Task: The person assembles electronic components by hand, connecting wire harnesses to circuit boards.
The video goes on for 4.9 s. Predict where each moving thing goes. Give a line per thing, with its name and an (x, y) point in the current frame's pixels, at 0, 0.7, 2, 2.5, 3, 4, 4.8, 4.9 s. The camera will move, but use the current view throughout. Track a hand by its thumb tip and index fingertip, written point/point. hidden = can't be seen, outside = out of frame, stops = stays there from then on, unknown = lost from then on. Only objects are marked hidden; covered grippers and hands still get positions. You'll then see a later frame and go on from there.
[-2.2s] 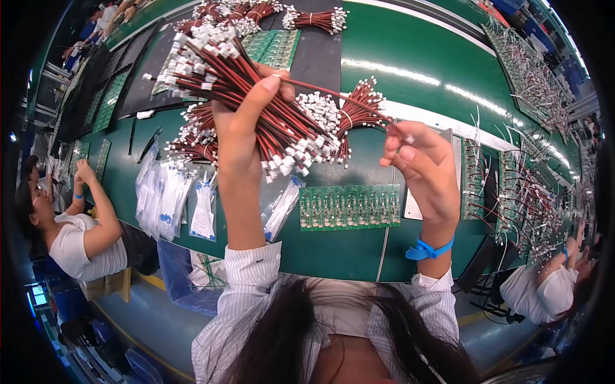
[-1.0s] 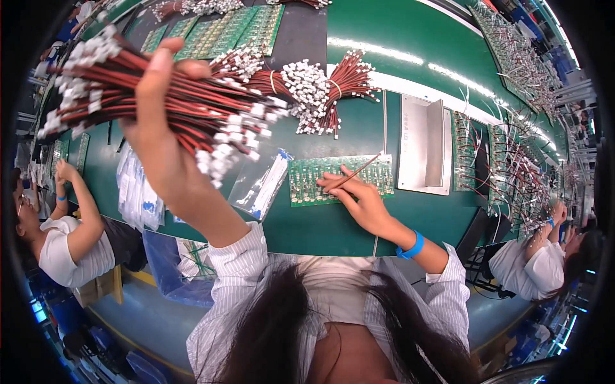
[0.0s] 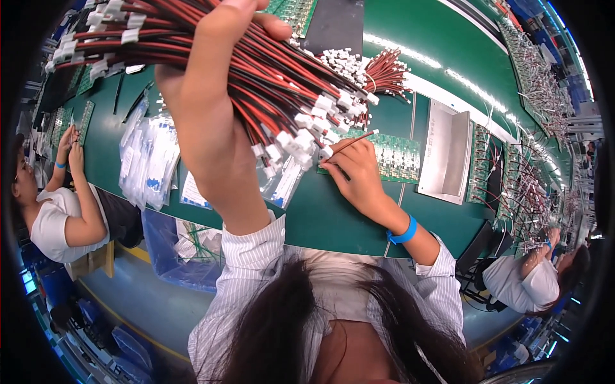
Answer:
bundle of red-black wires with white connectors: (226, 60) (282, 51) (419, 127) (385, 105) (373, 92) (355, 80) (341, 69) (339, 68)
single red-black wire with white connectors: hidden hidden (492, 139) (434, 159) (444, 124) (437, 123) (433, 116) (435, 118)
left hand: (212, 8)/(238, 6) (320, 9)/(326, 17) (457, 163)/(443, 127) (423, 136)/(424, 49) (413, 92)/(413, 56) (394, 60)/(387, 42) (379, 52)/(359, 29) (375, 51)/(356, 28)
right hand: (327, 167)/(330, 162) (330, 170)/(329, 165) (587, 162)/(572, 126) (446, 200)/(450, 187) (471, 171)/(479, 157) (462, 164)/(461, 151) (466, 166)/(465, 144) (465, 166)/(463, 143)

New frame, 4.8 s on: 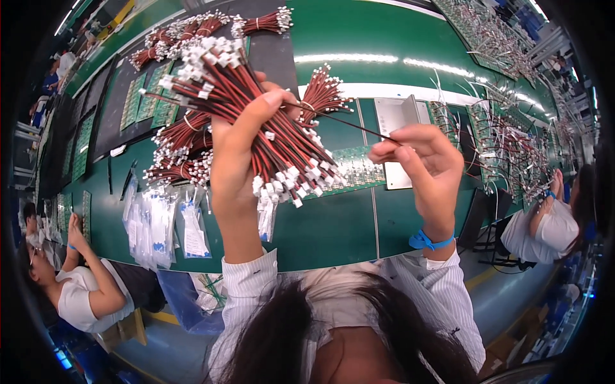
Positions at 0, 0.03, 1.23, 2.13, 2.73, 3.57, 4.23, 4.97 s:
bundle of red-black wires with white connectors: (256, 117) (255, 116) (238, 116) (293, 131) (299, 124) (205, 133) (210, 131) (274, 120)
single red-black wire with white connectors: (346, 122) (349, 123) (290, 94) (367, 77) (364, 63) (353, 160) hidden hidden
left hand: (274, 93)/(263, 76) (272, 92)/(261, 76) (260, 91)/(247, 70) (327, 129)/(321, 93) (341, 121)/(333, 92) (193, 95)/(206, 84) (205, 94)/(215, 81) (311, 109)/(299, 93)
right hand: (401, 151)/(394, 132) (399, 152)/(391, 132) (410, 115)/(395, 115) (423, 72)/(412, 79) (357, 96)/(349, 95) (328, 180)/(327, 177) (310, 196)/(309, 191) (351, 183)/(365, 176)

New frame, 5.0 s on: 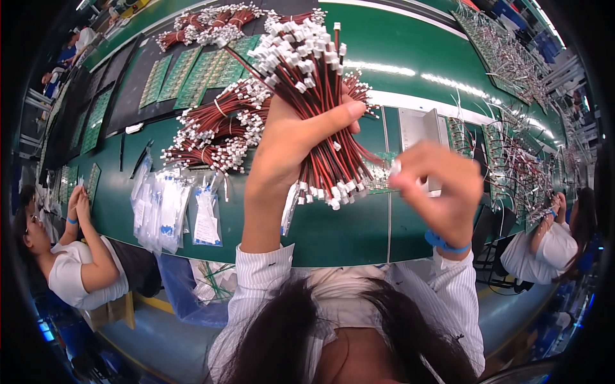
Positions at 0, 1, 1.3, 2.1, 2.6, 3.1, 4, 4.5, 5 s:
bundle of red-black wires with white connectors: (317, 113) (322, 116) (357, 137) (319, 112) (320, 113) (336, 119) (330, 111) (273, 103) (268, 107)
single red-black wire with white connectors: (365, 154) (389, 146) (438, 123) (389, 154) (386, 146) (410, 109) (395, 78) (398, 151) (355, 162)
left hand: (355, 108)/(343, 92) (337, 81)/(354, 89) (392, 150)/(383, 143) (351, 94)/(347, 93) (352, 96)/(344, 91) (371, 124)/(362, 96) (373, 106)/(363, 95) (302, 73)/(295, 68) (288, 70)/(283, 66)
right hand: (387, 181)/(401, 176) (406, 216)/(425, 215) (489, 110)/(489, 103) (409, 205)/(418, 198) (399, 194)/(400, 174) (449, 108)/(428, 91) (389, 134)/(373, 119) (386, 158)/(383, 151) (341, 193)/(343, 190)

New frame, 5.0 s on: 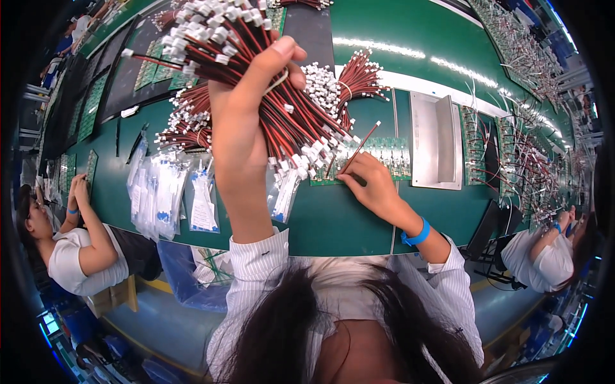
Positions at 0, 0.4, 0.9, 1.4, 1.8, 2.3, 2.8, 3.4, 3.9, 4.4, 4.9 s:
bundle of red-black wires with white connectors: (259, 88) (280, 84) (268, 90) (265, 83) (274, 86) (308, 91) (349, 111) (375, 123) (366, 124) (340, 100) (282, 82)
single red-black wire with white connectors: (359, 149) (353, 160) (355, 143) stops
single red-black wire with white connectors: hidden hidden hidden hidden hidden hidden hidden (440, 96) (449, 108) (420, 124) (362, 119)
left hand: (281, 45)/(277, 41) (307, 50)/(299, 44) (292, 55)/(282, 49) (288, 56)/(281, 51) (303, 62)/(294, 54) (332, 65)/(326, 63) (357, 66)/(375, 84) (408, 115)/(401, 112) (403, 122)/(397, 114) (359, 76)/(366, 81) (304, 52)/(303, 53)
right hand: (343, 179)/(346, 175) (341, 180)/(343, 176) (341, 258)/(337, 254) (318, 271)/(307, 266) (412, 257)/(403, 245) (393, 293)/(384, 283) (396, 101)/(402, 97) (484, 78)/(461, 70) (515, 102)/(493, 81) (524, 169)/(505, 145) (405, 153)/(399, 147)

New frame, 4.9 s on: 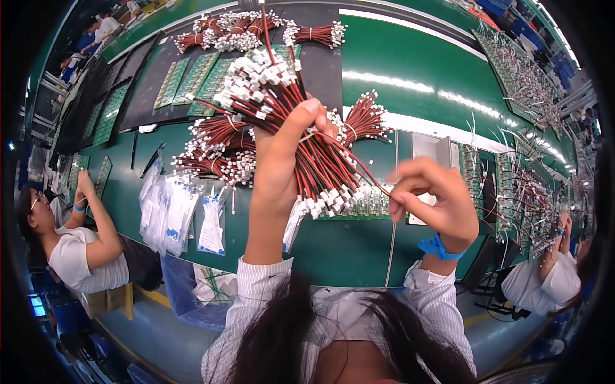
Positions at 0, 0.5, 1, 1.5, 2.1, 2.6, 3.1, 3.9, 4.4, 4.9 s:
bundle of red-black wires with white connectors: (293, 130) (328, 133) (324, 135) (313, 154) (325, 145) (340, 147) (333, 145) (281, 136) (283, 141) (302, 147)
single red-black wire with white connectors: (360, 165) (371, 156) (368, 157) (379, 179) (405, 155) (412, 159) (413, 135) (412, 192) (375, 209) (376, 225)
left hand: (313, 104)/(313, 104) (363, 128)/(355, 127) (358, 122)/(358, 130) (369, 153)/(369, 158) (358, 143)/(357, 122) (379, 153)/(376, 146) (370, 135)/(370, 132) (307, 107)/(306, 86) (318, 119)/(315, 92) (331, 122)/(338, 118)
right hand: (398, 195)/(392, 190) (374, 164)/(376, 157) (377, 158)/(374, 163) (395, 173)/(379, 189) (407, 155)/(406, 156) (399, 150)/(408, 142) (386, 144)/(384, 130) (384, 198)/(380, 194) (360, 214)/(357, 210) (361, 221)/(357, 212)

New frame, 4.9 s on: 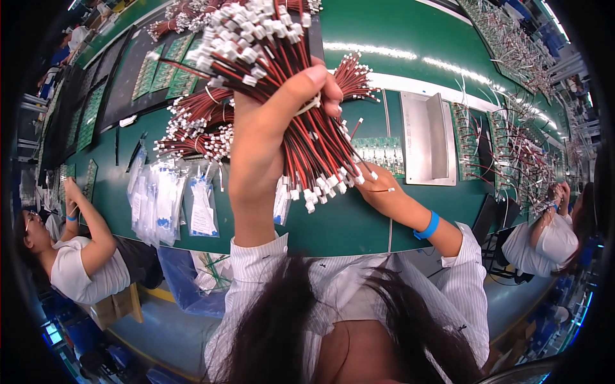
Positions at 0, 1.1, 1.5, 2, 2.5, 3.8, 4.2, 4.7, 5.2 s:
bundle of red-black wires with white connectors: (286, 101) (358, 132) (322, 106) (309, 102) (299, 95) (307, 89) (275, 91) stops
single red-black wire with white connectors: (373, 189) hidden hidden hidden hidden (362, 158) stops
single red-black wire with white connectors: hidden hidden (390, 110) (371, 127) (369, 129) (415, 139) (370, 153) (365, 152) (369, 147)
left hand: (316, 70)/(323, 68) (403, 153)/(392, 128) (348, 81)/(367, 78) (338, 77)/(341, 72) (334, 77)/(338, 73) (350, 76)/(346, 69) (308, 62)/(304, 62) (307, 62)/(300, 58) (305, 59)/(303, 62)
right hand: (356, 186)/(351, 177) (551, 73)/(518, 37) (450, 151)/(436, 140) (399, 165)/(395, 163) (394, 170)/(394, 171) (393, 155)/(391, 150) (368, 173)/(369, 166) (364, 175)/(367, 167) (363, 172)/(363, 165)

